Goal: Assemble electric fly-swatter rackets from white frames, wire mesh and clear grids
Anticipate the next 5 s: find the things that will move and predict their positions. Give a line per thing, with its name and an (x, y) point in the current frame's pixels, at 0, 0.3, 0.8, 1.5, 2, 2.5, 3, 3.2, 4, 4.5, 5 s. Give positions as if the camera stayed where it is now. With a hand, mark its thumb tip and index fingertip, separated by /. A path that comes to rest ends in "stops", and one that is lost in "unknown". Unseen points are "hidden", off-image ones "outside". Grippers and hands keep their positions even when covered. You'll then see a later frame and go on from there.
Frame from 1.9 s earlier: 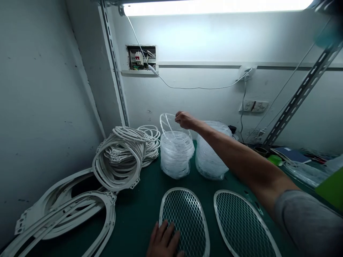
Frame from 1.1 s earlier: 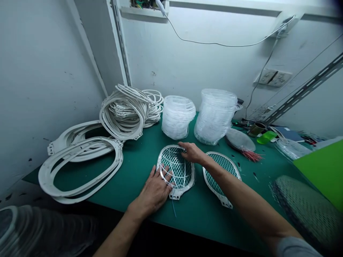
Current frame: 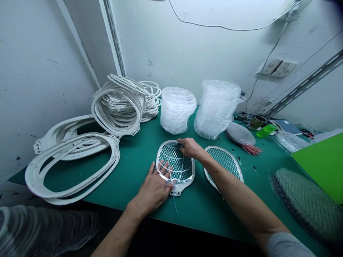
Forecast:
left hand: (174, 182)/(175, 168) (174, 183)/(174, 169) (174, 183)/(174, 169) (173, 191)/(173, 179) (172, 188)/(173, 187) (173, 184)/(176, 183) (169, 185)/(173, 186) (168, 186)/(174, 186) (168, 189)/(174, 186) (172, 200)/(178, 185) (172, 197)/(179, 184)

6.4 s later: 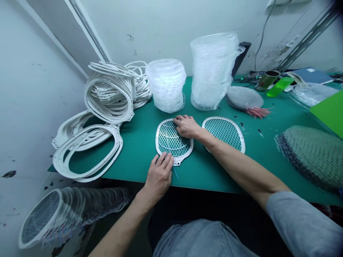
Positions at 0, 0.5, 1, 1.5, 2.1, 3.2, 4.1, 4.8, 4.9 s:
left hand: (168, 169)/(177, 158) (167, 170)/(174, 157) (167, 170)/(174, 157) (168, 170)/(175, 157) (169, 171)/(176, 160) (168, 170)/(175, 159) (169, 123)/(171, 123) stops
right hand: (177, 128)/(172, 123) (176, 162)/(174, 164) (176, 159)/(175, 163) (179, 158)/(176, 163) (178, 158)/(174, 161) (180, 162)/(173, 158) (175, 121)/(174, 123) stops

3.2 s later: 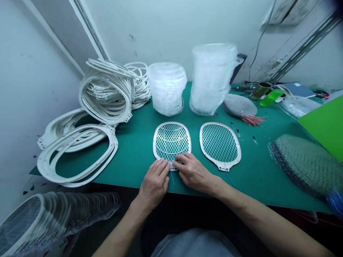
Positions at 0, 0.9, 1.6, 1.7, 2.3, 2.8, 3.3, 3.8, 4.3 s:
left hand: (166, 174)/(174, 163) (169, 125)/(170, 125) (171, 124)/(172, 125) (171, 124)/(172, 125) (160, 150)/(159, 141) (160, 151)/(158, 141) (159, 148)/(157, 142) (162, 164)/(160, 154) (205, 164)/(207, 153)
right hand: (179, 166)/(172, 162) (174, 124)/(173, 126) (172, 124)/(173, 125) (173, 124)/(174, 124) (177, 162)/(180, 148) (176, 161)/(183, 145) (179, 159)/(183, 145) (178, 161)/(183, 150) (229, 144)/(229, 139)

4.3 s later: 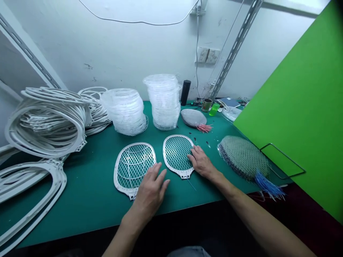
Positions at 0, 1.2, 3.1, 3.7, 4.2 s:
left hand: (166, 180)/(167, 169) (167, 174)/(168, 161) (176, 178)/(174, 167) stops
right hand: (188, 155)/(189, 150) (181, 159)/(181, 152) unknown

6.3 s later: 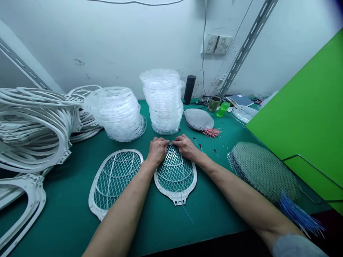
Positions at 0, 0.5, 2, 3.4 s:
left hand: (168, 143)/(170, 143) (168, 144)/(171, 144) (180, 212)/(182, 201) (182, 215)/(180, 199)
right hand: (176, 144)/(171, 146) (176, 144)/(171, 146) (190, 195)/(182, 198) (187, 205)/(179, 202)

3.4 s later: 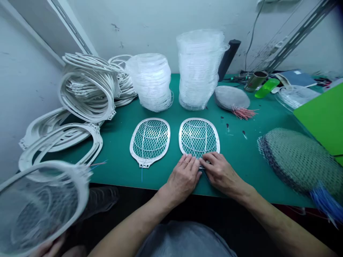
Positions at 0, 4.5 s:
assembled white racket head with mesh: (38, 206) (105, 178)
left hand: (202, 173)/(201, 162) (62, 220)/(79, 218)
right hand: (207, 168)/(199, 165) (210, 150)/(216, 133)

